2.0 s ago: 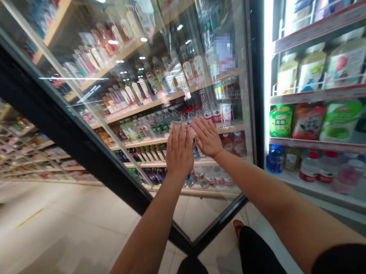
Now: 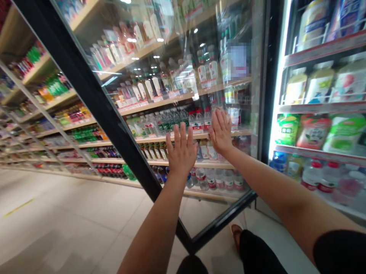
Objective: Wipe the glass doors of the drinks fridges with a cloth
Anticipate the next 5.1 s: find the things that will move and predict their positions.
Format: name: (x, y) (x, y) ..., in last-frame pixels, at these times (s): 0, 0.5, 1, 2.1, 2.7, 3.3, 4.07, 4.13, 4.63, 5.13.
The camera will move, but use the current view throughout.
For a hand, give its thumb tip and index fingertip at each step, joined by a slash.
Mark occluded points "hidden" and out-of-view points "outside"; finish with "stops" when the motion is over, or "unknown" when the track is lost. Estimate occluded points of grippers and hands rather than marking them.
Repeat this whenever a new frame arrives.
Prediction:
small pale cleaning cloth: (221, 122) (213, 120) (229, 128) (233, 126) (218, 123) (234, 122) (248, 131) (247, 126) (235, 144) (225, 149)
right hand: (210, 130)/(212, 113) (207, 123)/(206, 105) (226, 126)/(230, 110) (229, 124)/(232, 109) (214, 127)/(207, 114) (229, 127)/(231, 112) (251, 120)/(254, 109) (249, 120)/(252, 109) (233, 144)/(232, 132) unknown

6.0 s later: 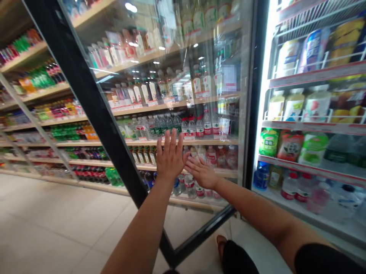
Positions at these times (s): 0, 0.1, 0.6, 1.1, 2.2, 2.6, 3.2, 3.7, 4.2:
small pale cleaning cloth: (196, 167) (199, 157) (215, 148) (206, 142) (207, 153) (191, 152) (206, 182) (193, 182) (218, 170)
right hand: (193, 173)/(181, 165) (196, 162)/(187, 152) (212, 150)/(214, 136) (202, 148)/(196, 134) (208, 153)/(208, 139) (188, 156)/(183, 142) (208, 180)/(204, 166) (195, 183)/(185, 172) (221, 162)/(223, 152)

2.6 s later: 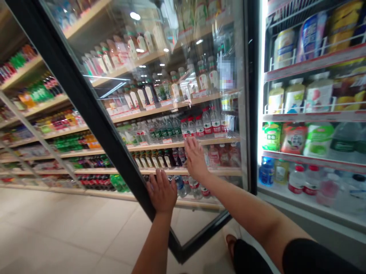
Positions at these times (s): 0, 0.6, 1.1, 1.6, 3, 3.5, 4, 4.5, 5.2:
small pale cleaning cloth: (193, 153) (211, 182) (198, 183) (222, 169) (232, 149) (231, 139) (185, 162) (230, 153) (201, 157)
right hand: (190, 158)/(184, 144) (213, 179)/(207, 166) (199, 184)/(189, 174) (225, 161)/(226, 150) (234, 142)/(233, 137) (233, 131)/(237, 122) (183, 166)/(168, 161) (234, 145)/(237, 136) (202, 160)/(190, 151)

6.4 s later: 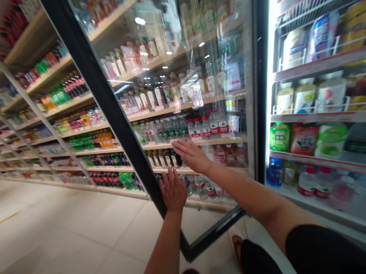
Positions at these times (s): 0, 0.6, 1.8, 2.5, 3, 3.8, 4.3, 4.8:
small pale cleaning cloth: (185, 152) (172, 152) (216, 148) (224, 124) (219, 151) (191, 181) (183, 169) (186, 201)
left hand: (182, 179)/(175, 170) (182, 179)/(174, 170) (182, 178)/(174, 169) (182, 179)/(173, 169) (182, 178)/(175, 170) (185, 181)/(189, 174) (194, 176)/(193, 169) (191, 200)/(192, 188)
right hand: (186, 157)/(173, 150) (171, 154)/(156, 149) (217, 146)/(214, 133) (225, 125)/(220, 114) (222, 148)/(220, 135) (207, 163)/(201, 151) (210, 161)/(205, 151) (211, 162)/(206, 151)

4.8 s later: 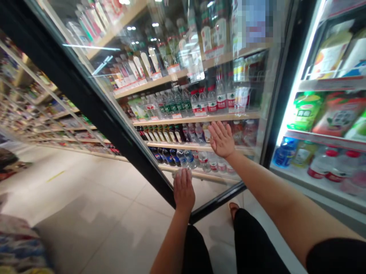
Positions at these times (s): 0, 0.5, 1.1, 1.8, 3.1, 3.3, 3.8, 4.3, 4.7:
small pale cleaning cloth: (181, 176) (178, 165) (170, 148) (166, 148) (153, 110) (163, 121) (144, 114) (147, 117) (155, 113)
left hand: (187, 175)/(187, 164) (185, 169)/(188, 157) (183, 156)/(182, 143) (178, 155)/(175, 142) (174, 126)/(168, 106) (181, 133)/(176, 116) (170, 128)/(157, 108) (170, 132)/(159, 112) (177, 131)/(169, 111)

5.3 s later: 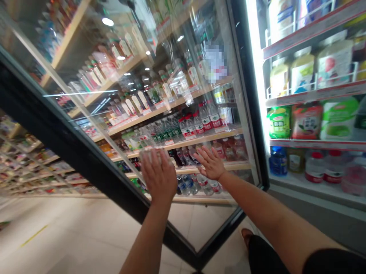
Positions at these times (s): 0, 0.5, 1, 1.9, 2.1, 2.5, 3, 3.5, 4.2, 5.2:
small pale cleaning cloth: (154, 157) (175, 175) (191, 177) (198, 159) (190, 144) (194, 155) (211, 157) (219, 141) (241, 145) (193, 143)
left hand: (173, 164)/(163, 150) (188, 189)/(178, 174) (180, 182)/(167, 174) stops
right hand: (198, 166)/(192, 155) (190, 178)/(181, 166) (194, 182)/(183, 174) (199, 169)/(193, 159) (193, 154)/(187, 140) (192, 163)/(187, 150) (207, 162)/(213, 149) (217, 145)/(223, 132) (243, 135)/(249, 129) (189, 150)/(189, 134)

